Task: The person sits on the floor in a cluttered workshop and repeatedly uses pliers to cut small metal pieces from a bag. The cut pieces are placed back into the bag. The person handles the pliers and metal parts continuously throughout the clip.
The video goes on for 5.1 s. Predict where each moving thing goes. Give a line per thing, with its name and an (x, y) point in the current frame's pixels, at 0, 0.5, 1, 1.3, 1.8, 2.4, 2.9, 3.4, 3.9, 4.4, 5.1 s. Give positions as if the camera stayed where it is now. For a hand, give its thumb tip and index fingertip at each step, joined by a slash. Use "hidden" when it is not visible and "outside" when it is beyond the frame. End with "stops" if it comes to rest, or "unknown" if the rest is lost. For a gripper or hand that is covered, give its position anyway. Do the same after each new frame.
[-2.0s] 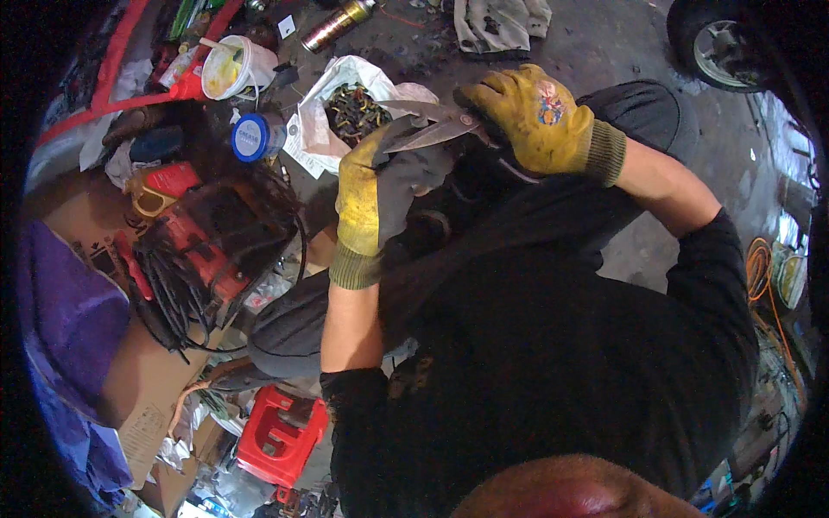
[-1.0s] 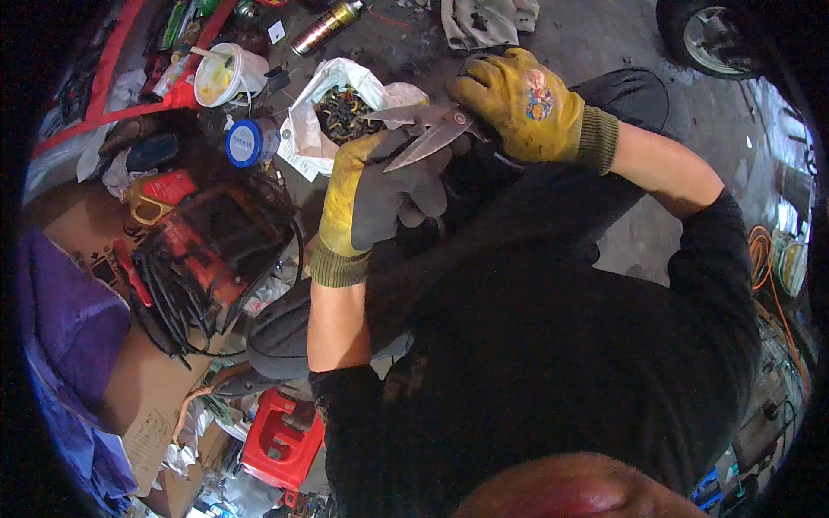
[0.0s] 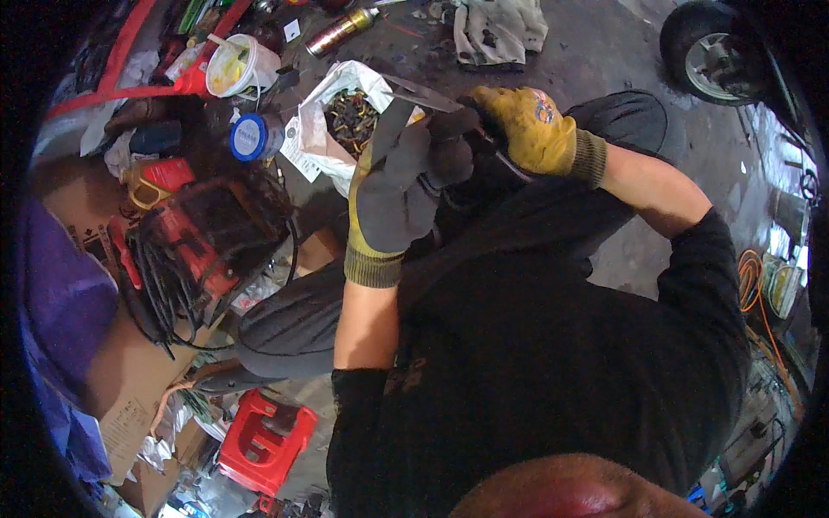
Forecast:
large metal shears: (448, 106) (452, 113) (447, 108) (442, 105) (426, 100) (439, 104) (433, 122) (438, 114) (435, 110) (436, 115) (432, 117)
left hand: (399, 128)/(423, 96) (406, 157)/(420, 115) (426, 140)/(424, 107) (414, 136)/(411, 115) (426, 128)/(415, 101) (418, 136)/(410, 104) (386, 133)/(405, 123) (388, 135)/(408, 108) (378, 145)/(393, 120) (419, 141)/(426, 128) (383, 146)/(406, 114)
right hand: (481, 133)/(461, 98) (483, 109)/(454, 78) (489, 114)/(462, 84) (481, 119)/(459, 90) (462, 104)/(431, 72) (470, 106)/(448, 76) (471, 130)/(441, 108) (463, 122)/(443, 98) (462, 119)/(441, 87) (454, 111)/(429, 76) (459, 115)/(435, 82)

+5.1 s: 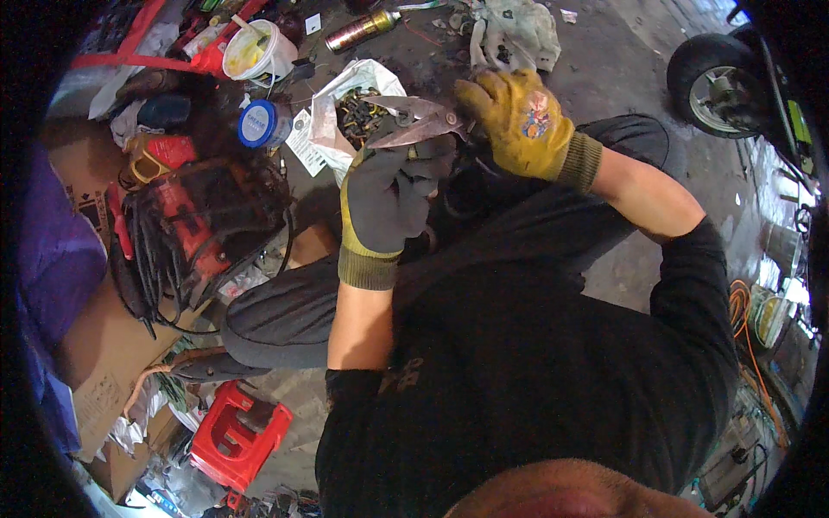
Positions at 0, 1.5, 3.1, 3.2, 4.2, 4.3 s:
large metal shears: (447, 119) (432, 93) (439, 111) stops
left hand: (400, 138)/(424, 112) (378, 120)/(425, 91) (428, 123)/(437, 117) (424, 123)/(432, 114) (437, 131)/(433, 114) (437, 129)/(432, 113)
right hand: (473, 120)/(454, 85) (473, 115)/(466, 73) (471, 113)/(453, 85) (474, 115)/(455, 86) (465, 113)/(442, 78) (468, 116)/(443, 79)

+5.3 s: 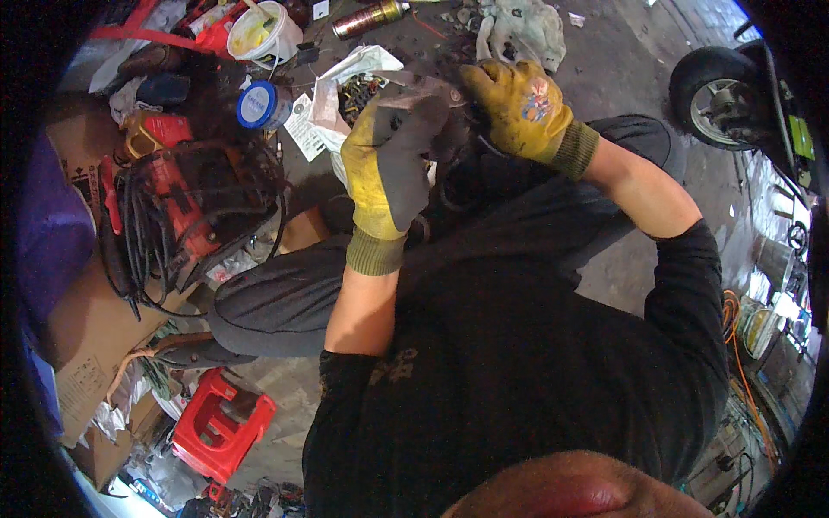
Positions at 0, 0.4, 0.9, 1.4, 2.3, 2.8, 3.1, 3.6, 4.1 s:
left hand: (438, 107)/(435, 88) (440, 118)/(440, 102) (437, 106)/(430, 92) (431, 112)/(426, 89) (437, 112)/(391, 67) (441, 101)/(417, 65) (434, 110)/(429, 92) (439, 111)/(430, 90) (399, 102)/(382, 84)
right hand: (467, 110)/(464, 74) (464, 101)/(448, 64) (468, 102)/(455, 73) (464, 106)/(456, 66) (466, 109)/(458, 75) (475, 100)/(471, 74) (467, 107)/(458, 69) (471, 103)/(466, 78) (479, 120)/(473, 94)

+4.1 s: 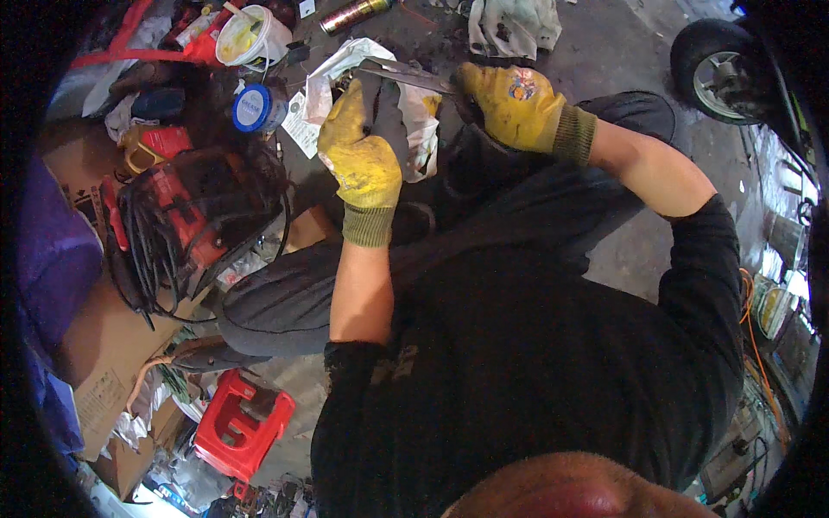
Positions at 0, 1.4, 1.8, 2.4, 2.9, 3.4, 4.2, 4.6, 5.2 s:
large metal shears: (440, 85) (448, 106) (451, 109) (446, 109) (451, 105) (452, 116) (480, 72) (498, 42) (503, 37)
left hand: (388, 95)/(369, 78) (389, 129)/(403, 101) (385, 131)/(404, 100) (393, 147)/(414, 106) (403, 150)/(416, 108) (391, 147)/(415, 109) (394, 103)/(403, 82) (358, 111)/(357, 101) (300, 102)/(307, 101)
right hand: (474, 105)/(466, 79) (484, 111)/(457, 83) (487, 117)/(453, 91) (488, 120)/(459, 86) (481, 110)/(455, 75) (484, 121)/(465, 99) (471, 104)/(469, 75) (504, 97)/(495, 48) (504, 71)/(492, 39)

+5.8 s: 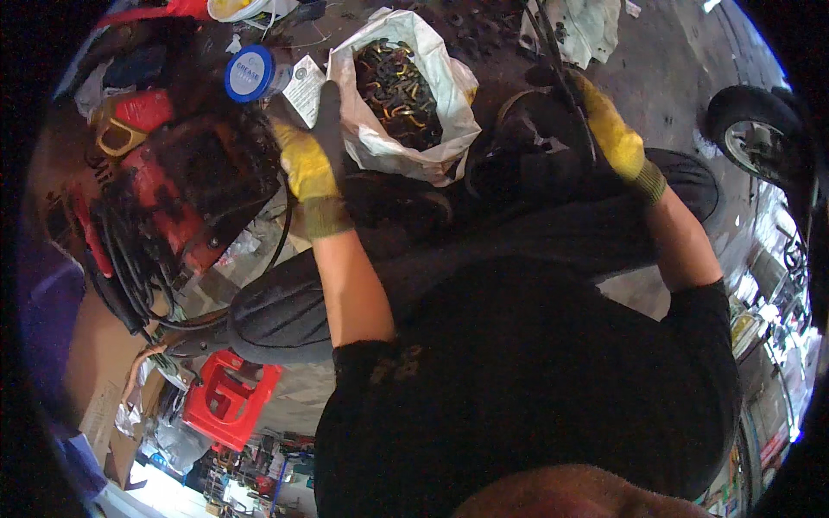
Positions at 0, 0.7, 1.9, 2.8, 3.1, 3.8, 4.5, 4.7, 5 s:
large metal shears: (562, 75) (472, 59) (436, 19) (604, 63) (605, 78) (539, 86) (563, 102) (537, 89) (511, 115)
left hand: (337, 89)/(283, 86) (317, 119)/(315, 127) (328, 117)/(310, 106) (378, 63)/(371, 52) (388, 87)/(368, 75) (421, 93)/(445, 74) (494, 138)/(477, 90) (469, 122)/(462, 87) (432, 112)/(429, 84)
right hand: (551, 115)/(549, 70) (455, 74)/(464, 62) (442, 9)/outside (591, 72)/(576, 41) (580, 92)/(576, 57) (516, 129)/(520, 71) (543, 141)/(538, 87) (524, 127)/(519, 61) (514, 136)/(508, 88)

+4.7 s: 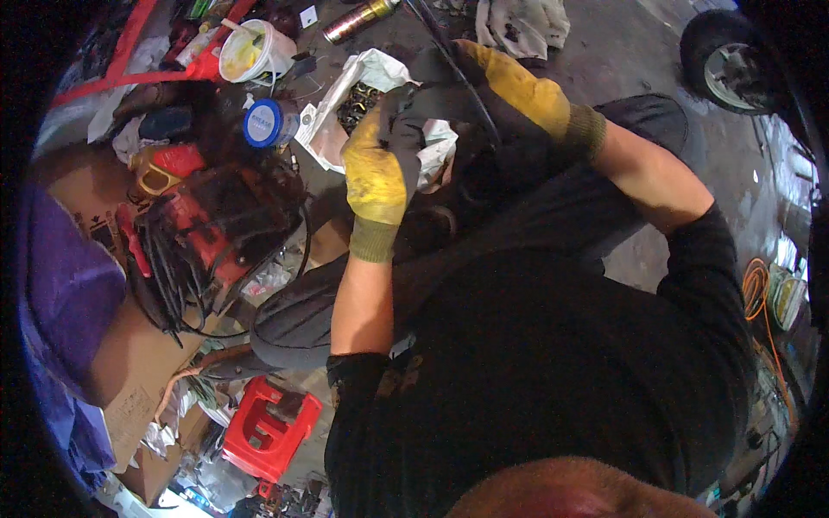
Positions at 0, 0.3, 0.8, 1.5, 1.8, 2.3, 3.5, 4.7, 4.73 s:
large metal shears: (459, 71) (462, 107) (450, 119) (477, 86) (479, 94) (469, 96) (461, 95) (460, 109) (461, 110)
small dark metal pieces: (365, 94) (364, 93) (388, 108) hidden hidden hidden (431, 70) (429, 85) (429, 86)
left hand: (411, 114)/(403, 90) (380, 113)/(378, 95) (408, 119)/(413, 108) (446, 71)/(444, 61) (435, 78)/(443, 72) (434, 74)/(432, 68) (447, 80)/(433, 67) (428, 95)/(421, 89) (427, 97)/(417, 89)
right hand: (455, 104)/(441, 56) (467, 122)/(455, 86) (468, 123)/(444, 97) (476, 106)/(479, 84) (488, 120)/(478, 83) (478, 127)/(462, 88) (467, 122)/(457, 100) (476, 158)/(455, 125) (477, 160)/(456, 126)

